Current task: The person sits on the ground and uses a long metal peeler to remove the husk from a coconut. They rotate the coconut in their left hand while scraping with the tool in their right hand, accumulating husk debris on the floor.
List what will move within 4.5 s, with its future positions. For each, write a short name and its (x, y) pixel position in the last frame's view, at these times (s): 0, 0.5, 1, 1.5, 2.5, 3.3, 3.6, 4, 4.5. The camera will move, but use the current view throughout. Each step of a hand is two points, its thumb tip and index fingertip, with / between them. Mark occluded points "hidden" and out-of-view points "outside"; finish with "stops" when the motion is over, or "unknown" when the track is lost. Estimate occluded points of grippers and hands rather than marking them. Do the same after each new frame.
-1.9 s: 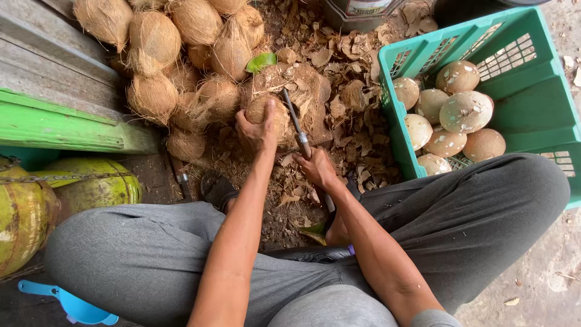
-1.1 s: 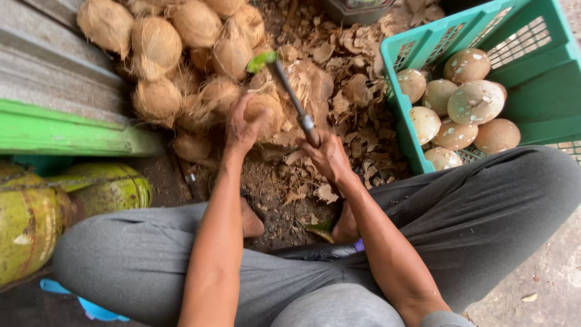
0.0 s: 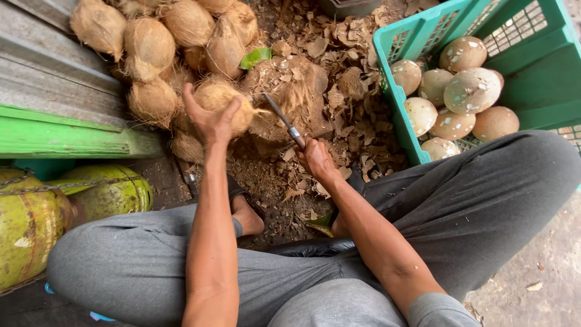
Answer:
brown fibrous coconut: (221, 109) (247, 120) (238, 106) (247, 122) (236, 128) (245, 118) (247, 121) (246, 121) (250, 123)
long-handled metal peeler blade: (297, 136) (300, 120) (306, 107) (303, 115) (307, 109) outside (331, 16) (312, 91) (322, 135)
left hand: (238, 95)/(185, 79) (249, 99)/(227, 103) (232, 94)/(218, 96) (250, 109)/(226, 108) (227, 120)/(218, 124) (257, 109)/(226, 106) (258, 111)/(229, 108) (260, 119)/(225, 109) (263, 116)/(228, 106)
right hand: (301, 146)/(303, 153) (296, 137)/(301, 148) (296, 130)/(309, 145) (294, 138)/(307, 151) (297, 133)/(310, 138) outside (316, 31)/(323, 38) (309, 108)/(316, 108) (320, 147)/(329, 151)

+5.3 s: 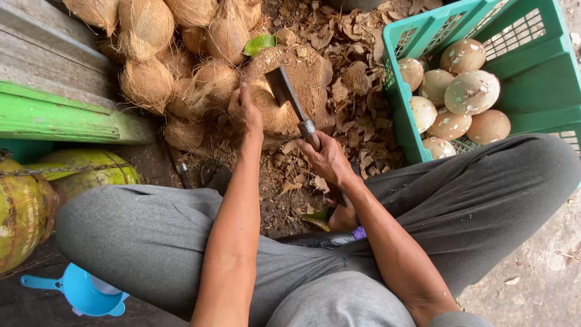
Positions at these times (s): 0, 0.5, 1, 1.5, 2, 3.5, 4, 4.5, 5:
long-handled metal peeler blade: (307, 128) (299, 131) (312, 119) (316, 110) (329, 105) (302, 137) (302, 122) (306, 131) (305, 131)
left hand: (241, 85)/(249, 96) (243, 88)/(248, 99) (243, 88)/(249, 98) (246, 88)/(251, 98) (248, 89)/(251, 100) (241, 76)/(250, 86) (252, 84)/(256, 87) (254, 90)/(255, 99) (257, 95)/(257, 96)
right hand: (298, 143)/(306, 151) (294, 144)/(304, 155) (299, 140)/(303, 150) (301, 131)/(313, 146) (305, 128)/(315, 145) (291, 141)/(301, 150) (297, 141)/(303, 152) (299, 138)/(300, 147) (294, 148)/(308, 157)

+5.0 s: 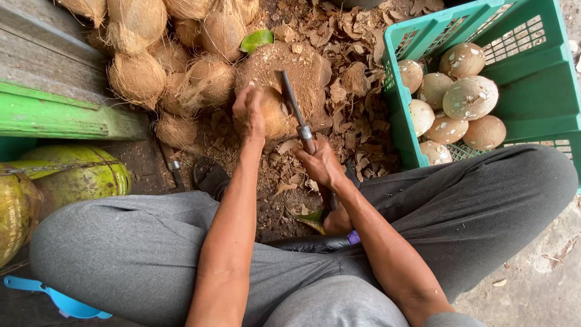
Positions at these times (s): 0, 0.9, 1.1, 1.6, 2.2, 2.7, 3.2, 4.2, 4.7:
brown fibrous coconut: (267, 112) (265, 107) (271, 110) (268, 116) (257, 114) (255, 110) (263, 116) (264, 111) (265, 121)
long-handled metal peeler blade: (305, 134) (304, 134) (328, 115) (301, 134) (310, 127) (299, 128) (308, 128) (302, 131) (305, 138)
left hand: (257, 93)/(256, 94) (249, 83)/(256, 92) (251, 88)/(259, 92) (253, 89)/(258, 102) (261, 98)/(251, 87) (247, 81)/(252, 89) (248, 89)/(246, 94) (247, 85)/(253, 88) (259, 99)/(258, 102)
right hand: (294, 151)/(307, 160) (295, 146)/(304, 157) (302, 141)/(307, 153) (298, 141)/(306, 155) (299, 143)/(306, 146) (292, 141)/(297, 151) (292, 142)/(295, 151) (296, 141)/(301, 152) (300, 145)/(305, 157)

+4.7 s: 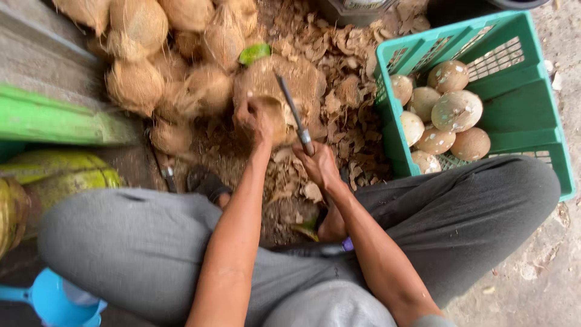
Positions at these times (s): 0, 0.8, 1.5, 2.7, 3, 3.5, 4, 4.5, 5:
brown fibrous coconut: (263, 120) (259, 113) (261, 104) (259, 114) (256, 113) (260, 109) (264, 114) (266, 119) (259, 114)
long-handled metal peeler blade: (304, 136) (314, 120) (320, 109) (313, 121) (312, 120) (324, 111) (301, 130) (310, 131) (311, 133)
left hand: (259, 97)/(257, 101) (244, 81)/(253, 100) (247, 84)/(253, 90) (253, 84)/(250, 87) (246, 86)/(242, 90) (246, 85)/(244, 84) (262, 86)/(266, 99) (267, 93)/(263, 102) (252, 89)/(251, 97)
right hand: (299, 143)/(304, 155) (297, 133)/(301, 144) (299, 134)/(302, 146) (298, 133)/(309, 147) (298, 134)/(308, 149) (299, 138)/(300, 152) (300, 140)/(302, 152) (300, 140)/(309, 154) (301, 150)/(308, 158)

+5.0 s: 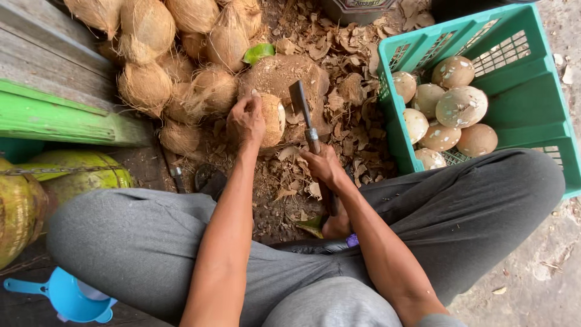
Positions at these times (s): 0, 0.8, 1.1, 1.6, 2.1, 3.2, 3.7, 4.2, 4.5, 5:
brown fibrous coconut: (261, 119) (253, 126) (249, 125) (253, 121) (255, 131) (253, 127) (259, 122) (255, 125) (259, 122) (260, 121)
long-handled metal peeler blade: (311, 136) (315, 126) (300, 131) (313, 116) (296, 145) (300, 136) (306, 127) (294, 138) (306, 136) (310, 123)
left hand: (253, 95)/(252, 103) (244, 101)/(248, 114) (242, 103)/(247, 114) (244, 101)/(249, 115) (254, 100)/(250, 107) (245, 99)/(253, 109) (250, 104)/(253, 115) (252, 99)/(249, 107) stops
right hand: (301, 153)/(309, 161) (296, 147)/(305, 161) (294, 145)/(293, 149) (292, 145)/(295, 159) (290, 152)/(299, 165) (291, 151)/(296, 159) (292, 148)/(300, 160) (290, 145)/(297, 157) (306, 144)/(295, 152) (298, 143)/(309, 155)

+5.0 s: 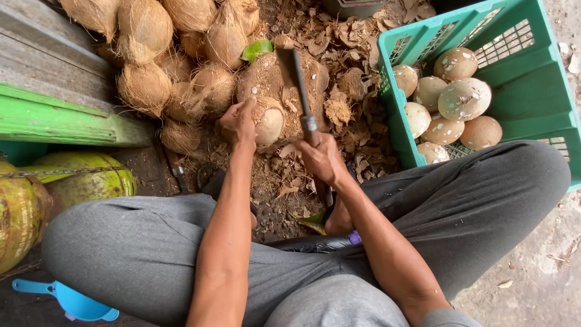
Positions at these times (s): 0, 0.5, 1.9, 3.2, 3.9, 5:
long-handled metal peeler blade: (309, 124) (322, 117) (310, 128) (306, 136) stops
left hand: (254, 99)/(251, 105) (256, 102)/(253, 107) (271, 105)/(263, 108) (256, 91)/(256, 96) (259, 92)/(259, 99) (253, 94)/(247, 103)

